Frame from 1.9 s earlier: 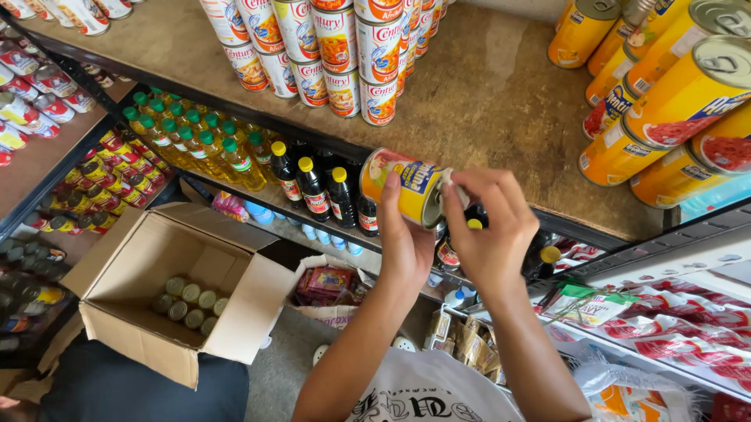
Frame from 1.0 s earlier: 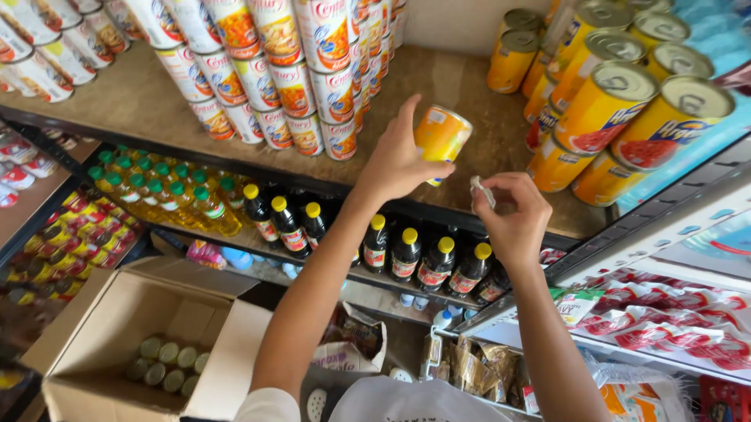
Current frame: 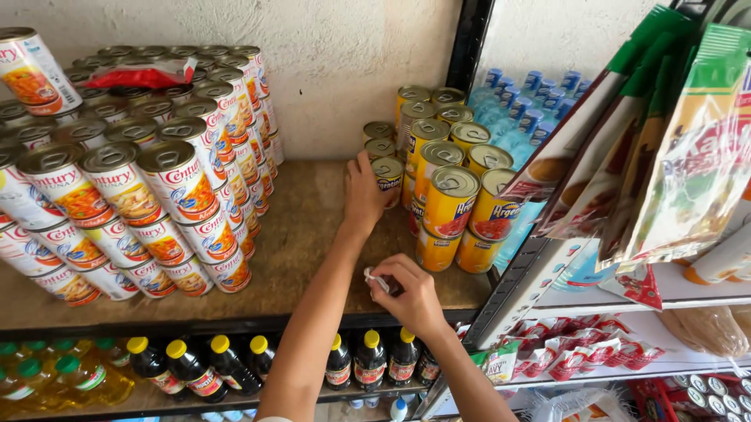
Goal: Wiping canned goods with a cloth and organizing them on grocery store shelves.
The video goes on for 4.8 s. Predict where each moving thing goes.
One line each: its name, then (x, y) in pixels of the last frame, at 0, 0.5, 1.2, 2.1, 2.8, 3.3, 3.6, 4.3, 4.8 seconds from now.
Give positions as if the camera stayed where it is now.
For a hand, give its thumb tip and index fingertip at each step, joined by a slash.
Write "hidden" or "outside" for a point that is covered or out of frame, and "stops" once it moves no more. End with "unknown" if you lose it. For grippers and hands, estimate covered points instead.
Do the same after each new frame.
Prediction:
yellow Argentina corned beef can: (387, 182) (384, 198) stops
yellow Argentina corned beef can: hidden hidden hidden hidden outside outside outside (267, 395) (298, 391)
small white cloth: (377, 279) (380, 271) outside outside outside outside outside (268, 413) (312, 363)
left hand: (395, 190)/(368, 157) (359, 280)/(352, 266) outside outside outside outside outside (233, 396)/(251, 354) (299, 383)/(291, 336)
right hand: (372, 282)/(372, 279) (380, 267)/(384, 263) outside outside outside outside/(140, 419) outside outside (315, 367)/(300, 379)

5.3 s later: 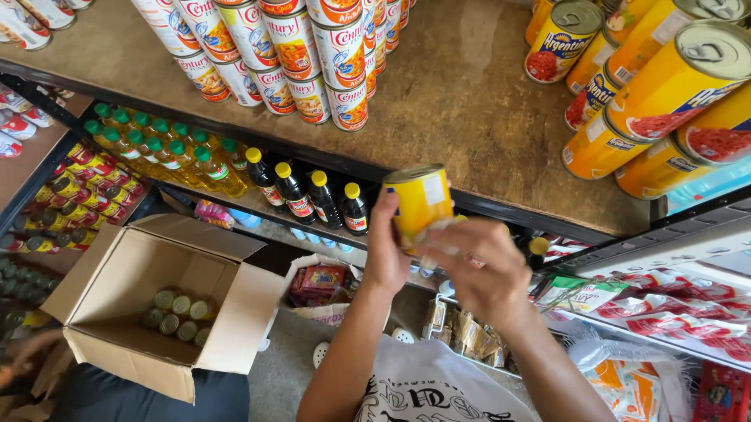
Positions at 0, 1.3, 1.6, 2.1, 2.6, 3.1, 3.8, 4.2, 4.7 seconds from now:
yellow Argentina corned beef can: (420, 207) (413, 213) (407, 212) (419, 218) (440, 232) (413, 215) (398, 241) (381, 232) (407, 221)
small white cloth: (437, 236) (434, 247) (433, 244) (421, 231) (464, 195) (435, 227) (406, 207) (404, 206) (429, 221)
left hand: (393, 191)/(414, 170) (409, 209)/(409, 192) (394, 206)/(395, 186) (403, 213)/(417, 194) (424, 215)/(429, 186) (408, 207)/(408, 181) (400, 223)/(394, 194) (376, 227)/(374, 197) (403, 218)/(398, 188)
right hand: (439, 250)/(425, 256) (440, 285)/(423, 261) (423, 329)/(430, 254) (400, 324)/(407, 247) (446, 302)/(464, 196) (415, 334)/(430, 243) (394, 311)/(410, 209) (387, 302)/(405, 197) (408, 319)/(430, 231)

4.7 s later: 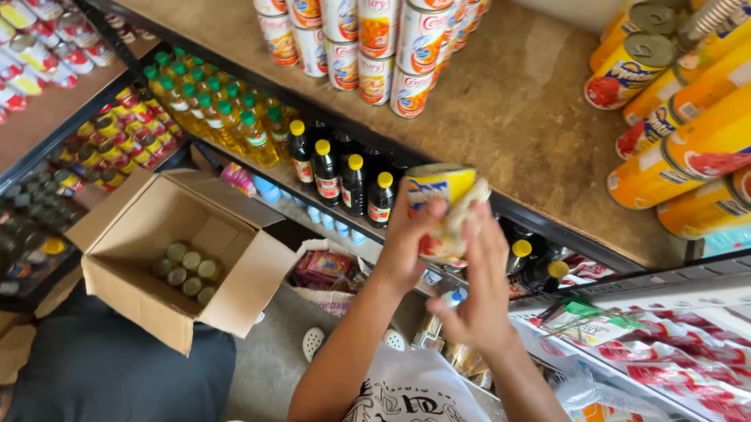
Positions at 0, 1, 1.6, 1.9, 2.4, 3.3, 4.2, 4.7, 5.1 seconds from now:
yellow Argentina corned beef can: (441, 211) (446, 202) (458, 215) (443, 202) (446, 211) (444, 228) (478, 242) (483, 224) (485, 229)
small white cloth: (466, 211) (473, 217) (496, 181) (453, 223) (473, 198) (481, 216) (513, 217) (480, 251) (512, 219)
left hand: (440, 206)/(438, 179) (437, 196)/(429, 163) (472, 214)/(464, 177) (436, 193)/(429, 155) (428, 192)/(453, 171) (418, 209)/(449, 197) (502, 259)/(500, 199) (502, 225)/(500, 184) (508, 227)/(501, 186)
right hand: (429, 300)/(464, 222) (438, 294)/(468, 229) (447, 280)/(497, 185) (419, 305)/(451, 231) (432, 276)/(467, 205) (437, 288)/(479, 219) (513, 230)/(504, 223) (497, 253)/(483, 244) (521, 232)/(515, 223)

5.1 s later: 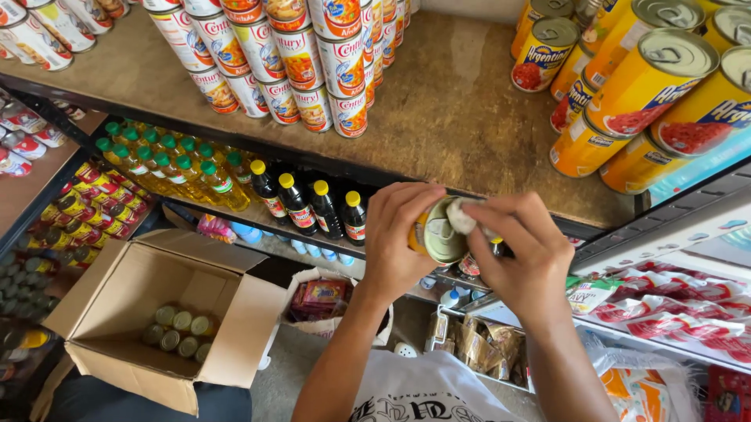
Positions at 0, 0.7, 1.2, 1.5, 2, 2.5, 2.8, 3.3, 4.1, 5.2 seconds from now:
yellow Argentina corned beef can: (439, 230) (427, 214) (440, 215) (445, 221) (439, 218) (432, 206) (426, 211) (430, 211) (421, 196) (405, 206)
small white cloth: (461, 216) (453, 214) (449, 216) (446, 213) (442, 205) (431, 232) (454, 213) (438, 216) (446, 205) (415, 247)
left hand: (461, 223)/(443, 188) (450, 213)/(430, 178) (461, 213)/(442, 176) (470, 222)/(453, 182) (456, 222)/(448, 178) (450, 209)/(435, 170) (446, 210)/(427, 174) (450, 215)/(433, 174) (401, 180)/(426, 178) (377, 170)/(423, 203)
right hand: (472, 226)/(464, 219) (467, 216)/(459, 210) (464, 216)/(456, 212) (462, 211)/(453, 206) (454, 203)/(448, 200) (445, 230)/(436, 225) (464, 218)/(459, 208) (451, 220)/(443, 212) (458, 205)/(451, 201) (423, 256)/(407, 258)

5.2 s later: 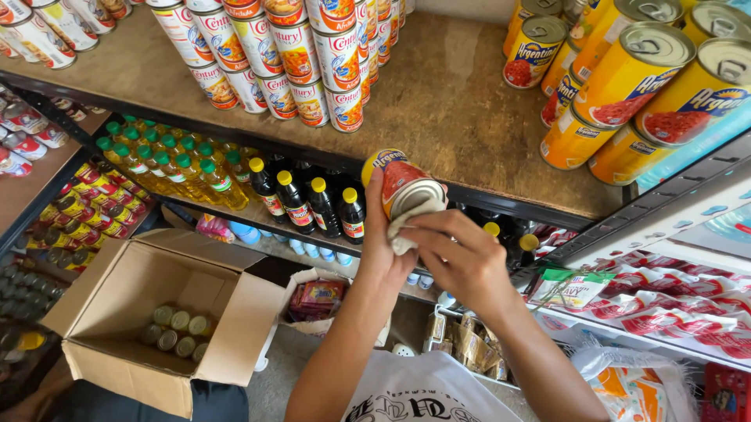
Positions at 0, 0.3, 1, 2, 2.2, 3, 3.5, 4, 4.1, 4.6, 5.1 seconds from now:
yellow Argentina corned beef can: (401, 188) (413, 181) (459, 111) (534, 90) stops
yellow Argentina corned beef can: hidden hidden hidden hidden hidden (235, 291) (235, 291) (254, 301) (256, 299) (254, 290) (192, 261)
small white cloth: (411, 225) (427, 196) (498, 169) (510, 171) (439, 188) (270, 276) (275, 292) (287, 288) (288, 287) (296, 279) (305, 262)
left hand: (374, 152)/(419, 184) (388, 167)/(434, 175) (479, 110)/(440, 84) (505, 122)/(495, 101) (434, 208)/(427, 184) (209, 308)/(204, 304) (251, 319)/(244, 316) (275, 302)/(274, 295) (279, 309)/(276, 293) (279, 301)/(279, 286) (225, 297)/(206, 280)
right hand: (419, 235)/(403, 235) (433, 212)/(419, 212) (508, 176)/(496, 170) (509, 175)/(517, 165) (440, 193)/(450, 165) (278, 285)/(272, 275) (285, 299)/(276, 289) (294, 295)/(288, 286) (297, 294)/(289, 284) (306, 289)/(296, 276) (308, 276)/(302, 265)

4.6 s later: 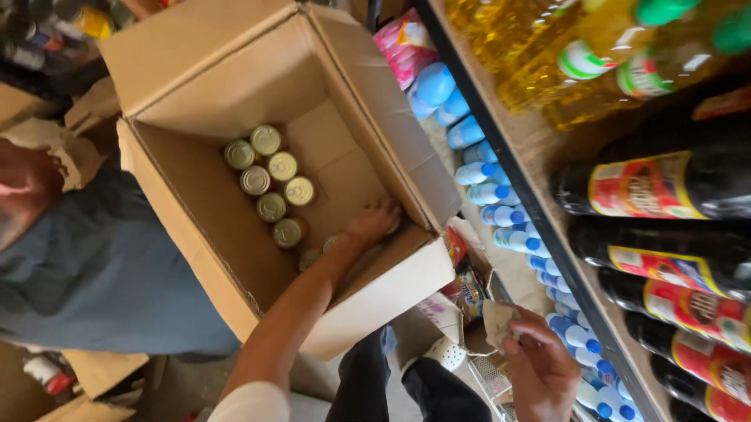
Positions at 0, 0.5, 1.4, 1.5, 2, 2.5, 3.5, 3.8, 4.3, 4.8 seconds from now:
yellow Argentina corned beef can: (390, 220) outside hidden hidden hidden hidden hidden hidden hidden hidden
small white cloth: (499, 322) outside hidden hidden hidden hidden hidden hidden hidden hidden
left hand: (387, 224)/(399, 204) (413, 326)/(398, 260) unknown
right hand: (503, 351)/(508, 328) outside unknown

